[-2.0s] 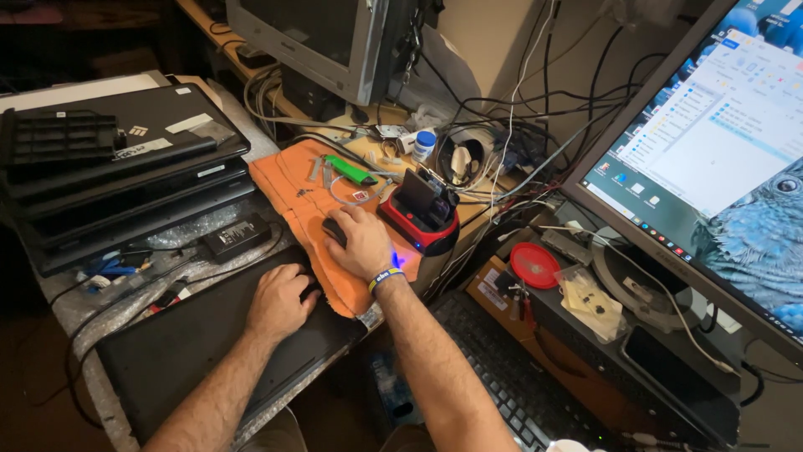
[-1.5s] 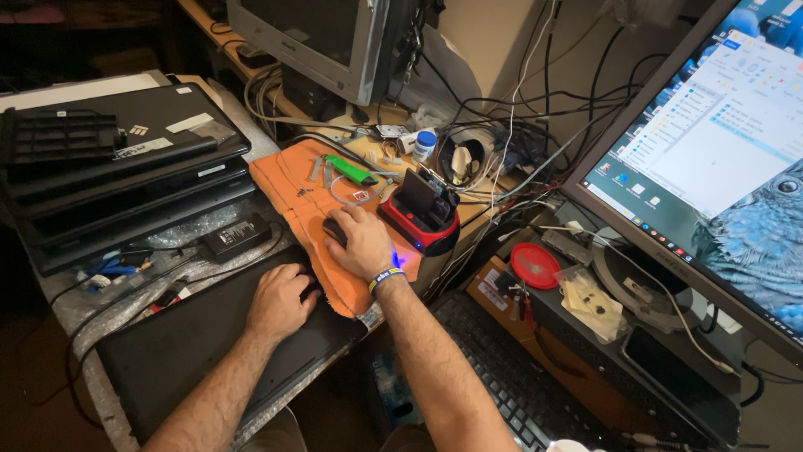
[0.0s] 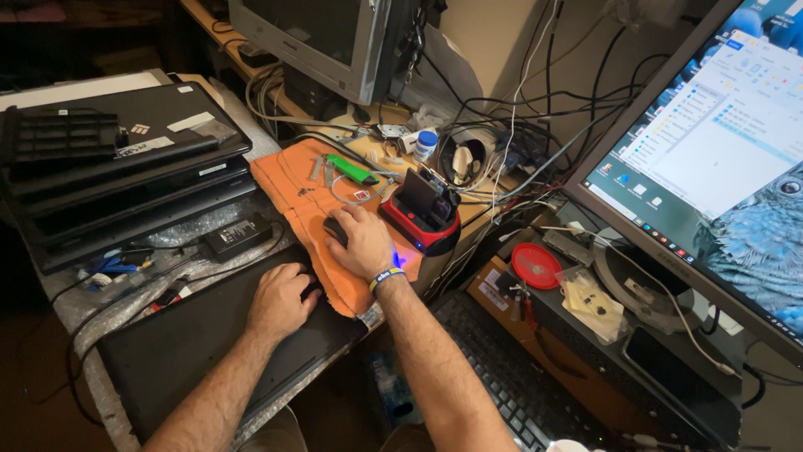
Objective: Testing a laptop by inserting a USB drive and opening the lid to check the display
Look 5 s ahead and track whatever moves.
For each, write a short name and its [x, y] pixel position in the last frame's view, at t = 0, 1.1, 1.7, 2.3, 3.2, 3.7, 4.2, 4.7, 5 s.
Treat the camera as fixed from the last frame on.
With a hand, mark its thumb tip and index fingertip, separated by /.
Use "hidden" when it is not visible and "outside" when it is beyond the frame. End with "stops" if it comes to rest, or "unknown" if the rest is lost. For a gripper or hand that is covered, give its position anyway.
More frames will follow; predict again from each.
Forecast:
left hand: [317, 294]/[312, 282] [318, 294]/[312, 282] [318, 294]/[313, 283] [319, 293]/[313, 282] [322, 293]/[313, 285] [310, 321]/[307, 297] [249, 402]/[247, 366] outside/[216, 396] outside/[217, 394]
right hand: [327, 242]/[331, 212] [327, 242]/[331, 213] [327, 242]/[331, 212] [328, 243]/[331, 212] [330, 241]/[330, 212] [324, 251]/[330, 212] [280, 364]/[273, 324] [285, 384]/[284, 327] [284, 383]/[283, 327]

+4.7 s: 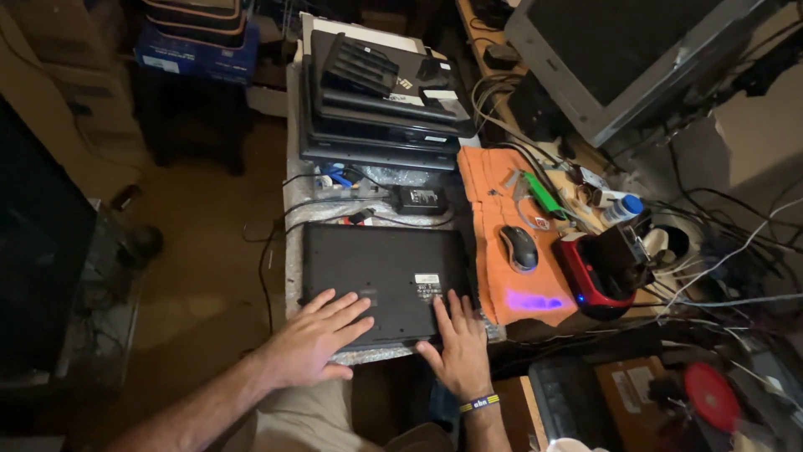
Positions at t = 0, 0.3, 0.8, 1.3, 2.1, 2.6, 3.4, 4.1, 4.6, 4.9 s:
red and white USB flash drive: [355, 222] [355, 222] [355, 222] hidden hidden hidden hidden [353, 223] [362, 243] [383, 264]
black USB flash drive: hidden hidden hidden hidden hidden hidden hidden [368, 229] [383, 246] [407, 265]
left hand: [350, 378]/[373, 319] [351, 380]/[373, 317] [356, 323]/[363, 290] [367, 220]/[361, 220] [348, 221]/[357, 221] [347, 219]/[356, 224] [354, 227]/[362, 213] [352, 229]/[359, 222] [365, 257]/[367, 244] [390, 278]/[385, 261]
right hand: [416, 344]/[437, 298] [417, 342]/[437, 297] [417, 342]/[438, 298] [417, 340]/[439, 297] [416, 339]/[440, 297] [417, 339]/[440, 297] [418, 339]/[440, 296] [416, 340]/[440, 296] [419, 338]/[440, 296] [406, 297]/[414, 271]

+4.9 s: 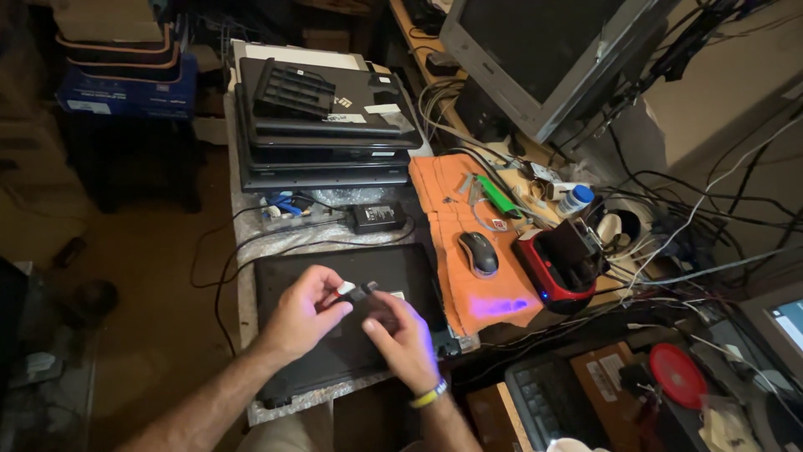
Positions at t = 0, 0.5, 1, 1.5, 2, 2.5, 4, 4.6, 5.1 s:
red and white USB flash drive: [341, 290] [351, 297] [330, 249] [349, 203] [354, 240] [400, 265] [366, 212] [365, 207] [361, 247]
black USB flash drive: [364, 290] [377, 292] [388, 252] [385, 209] [384, 246] [457, 278] [377, 210] [380, 206] [371, 239]
left hand: [347, 306]/[340, 289] [343, 313]/[354, 297] [336, 257]/[336, 241] [349, 203]/[344, 180] [356, 247]/[350, 219] [405, 269]/[402, 264] [368, 208]/[358, 188] [347, 251]/[346, 238] [368, 225]/[384, 208]
right hand: [366, 324]/[372, 294] [363, 302]/[373, 303] [391, 258]/[394, 247] [385, 215]/[393, 203] [386, 251]/[393, 239] [451, 290]/[457, 284] [380, 211]/[385, 209] [392, 239]/[394, 229] [397, 292]/[396, 281]

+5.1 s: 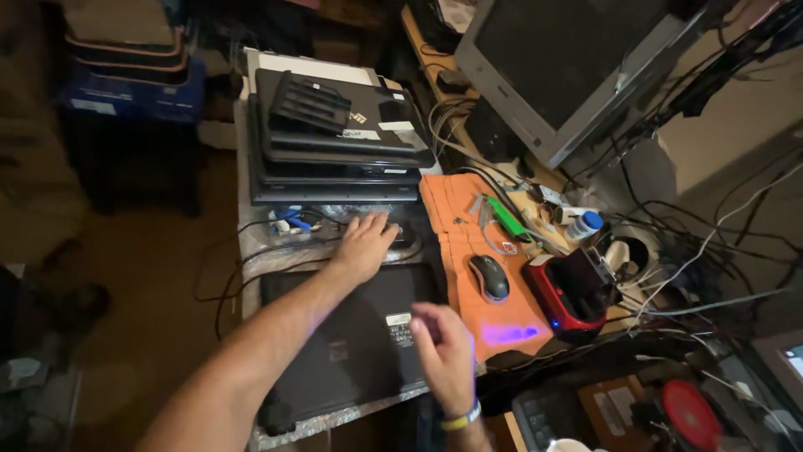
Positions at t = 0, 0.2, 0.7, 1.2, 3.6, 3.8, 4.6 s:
red and white USB flash drive: [375, 271] [373, 288] [367, 334] [352, 366] [539, 442] outside [677, 425]
black USB flash drive: [386, 263] [382, 278] [372, 316] [345, 346] hidden hidden hidden
small gray USB hub: hidden hidden hidden hidden outside outside [781, 416]
left hand: [378, 245]/[395, 228] [384, 245]/[388, 239] [359, 317]/[364, 315] [334, 350]/[337, 346] unknown
right hand: [414, 321]/[413, 309] [428, 348]/[424, 341] [403, 366]/[410, 342] [347, 384]/[362, 347] outside/[552, 445] outside [755, 421]/[761, 405]

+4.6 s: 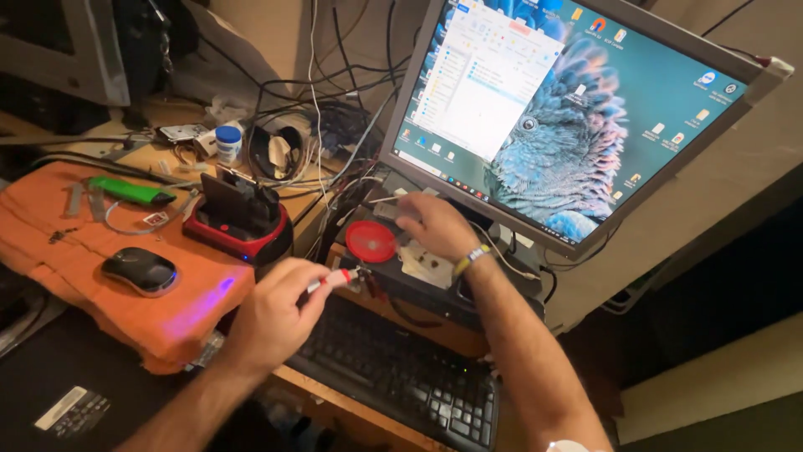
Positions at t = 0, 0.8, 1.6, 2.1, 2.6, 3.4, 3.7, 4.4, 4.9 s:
red and white USB flash drive: [334, 280] [353, 217] [362, 208] [361, 211] [362, 211] [374, 225] stops
small gray USB hub: [393, 211] [384, 198] [377, 195] [377, 198] [375, 198] [380, 210] stops
left hand: [330, 283]/[331, 275] [357, 220]/[346, 213] [362, 220]/[351, 223] [361, 222]/[350, 224] [365, 223]/[355, 221] [342, 261]/[328, 249] [354, 260]/[348, 235] [367, 262]/[363, 244] [360, 268]/[352, 235]
right hand: [397, 221]/[397, 206] [383, 202]/[386, 193] [380, 203]/[383, 188] [380, 206]/[383, 187] [377, 208]/[379, 190] [381, 217]/[380, 202] [383, 215]/[380, 202] [390, 218]/[384, 202] [390, 216]/[384, 201]

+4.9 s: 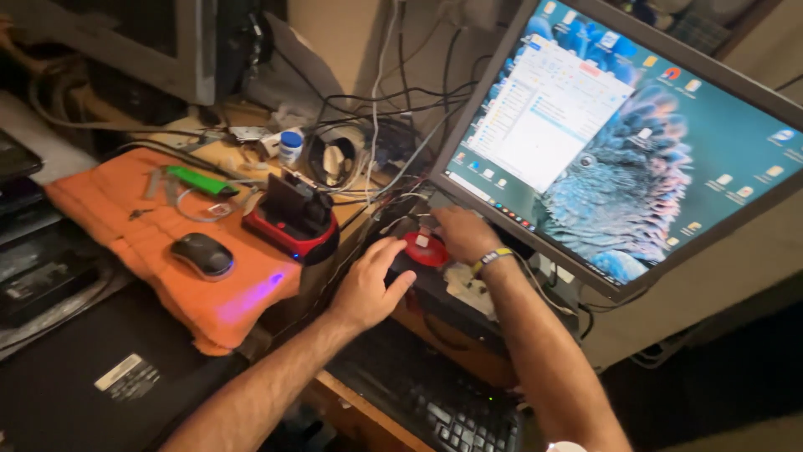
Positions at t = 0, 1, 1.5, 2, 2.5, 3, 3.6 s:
left hand: [411, 274]/[406, 243] [308, 299]/[310, 258] [308, 295]/[305, 252] [310, 297]/[303, 250] stops
right hand: [436, 230]/[432, 215] [354, 206]/[347, 207] [343, 207]/[337, 201] [345, 208]/[341, 204] stops

